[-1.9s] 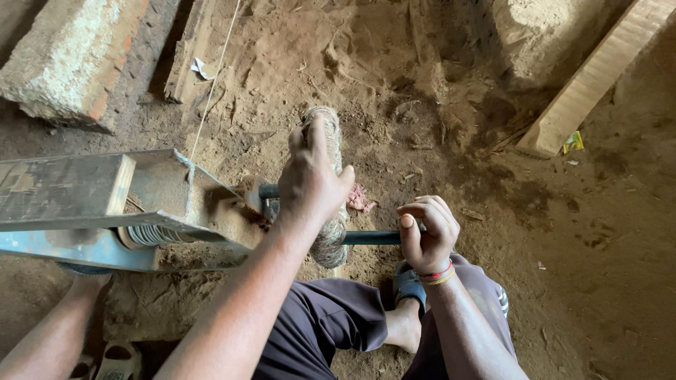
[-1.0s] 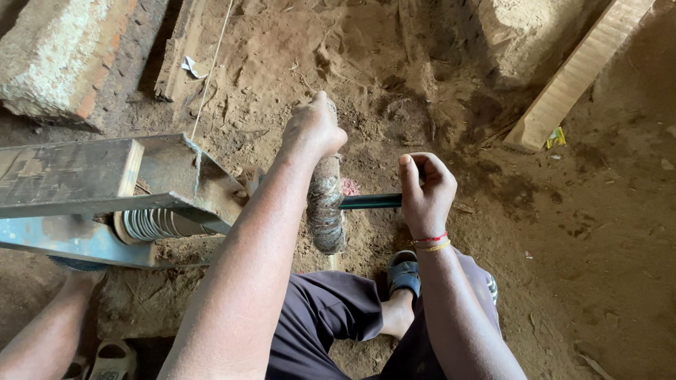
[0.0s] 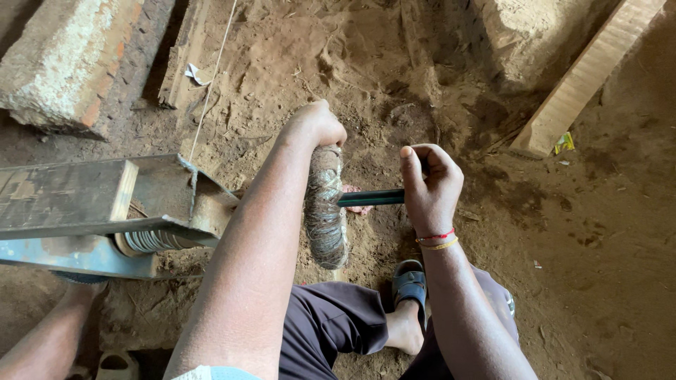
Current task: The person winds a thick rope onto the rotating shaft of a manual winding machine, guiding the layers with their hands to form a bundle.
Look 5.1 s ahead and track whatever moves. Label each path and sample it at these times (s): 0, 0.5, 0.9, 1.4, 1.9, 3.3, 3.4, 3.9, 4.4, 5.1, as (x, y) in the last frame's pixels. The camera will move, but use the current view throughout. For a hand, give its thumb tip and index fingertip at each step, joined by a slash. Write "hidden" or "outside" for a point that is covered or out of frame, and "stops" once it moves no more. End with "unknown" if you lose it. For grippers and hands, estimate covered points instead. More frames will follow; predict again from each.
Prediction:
left hand: (334, 141)/(321, 124) (339, 139)/(331, 119) (341, 134)/(336, 129) (319, 105)/(312, 118) (326, 228)/(333, 207) (317, 208)/(329, 211) (315, 208)/(329, 211) (318, 258)/(329, 227) (321, 245)/(332, 235) (319, 252)/(331, 227)
right hand: (405, 150)/(405, 155) (383, 160)/(389, 157) (376, 136)/(385, 142) (376, 141)/(385, 146) (366, 139)/(378, 146) (361, 110)/(374, 119) (361, 109)/(373, 117) (358, 107)/(373, 117) (362, 94)/(375, 105) (363, 87)/(374, 99)

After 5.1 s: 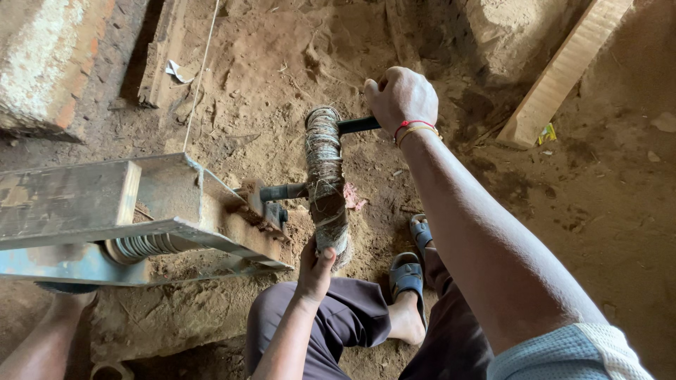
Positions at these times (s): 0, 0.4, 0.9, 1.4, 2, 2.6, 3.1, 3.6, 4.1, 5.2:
left hand: (329, 253)/(335, 227) (327, 239)/(339, 230) (349, 267)/(344, 231) (352, 253)/(347, 236) (350, 245)/(346, 245) (342, 238)/(345, 238) (340, 225)/(343, 239) (344, 242)/(340, 238) (340, 218)/(343, 221) (354, 196)/(301, 150)
right hand: (369, 83)/(380, 95) (369, 78)/(380, 89) (368, 78)/(378, 88) (368, 78)/(378, 89) (349, 116)/(367, 106) (342, 122)/(358, 114) (339, 129)/(358, 127) (343, 126)/(359, 126) (346, 131)/(359, 135) (346, 143)/(359, 142)

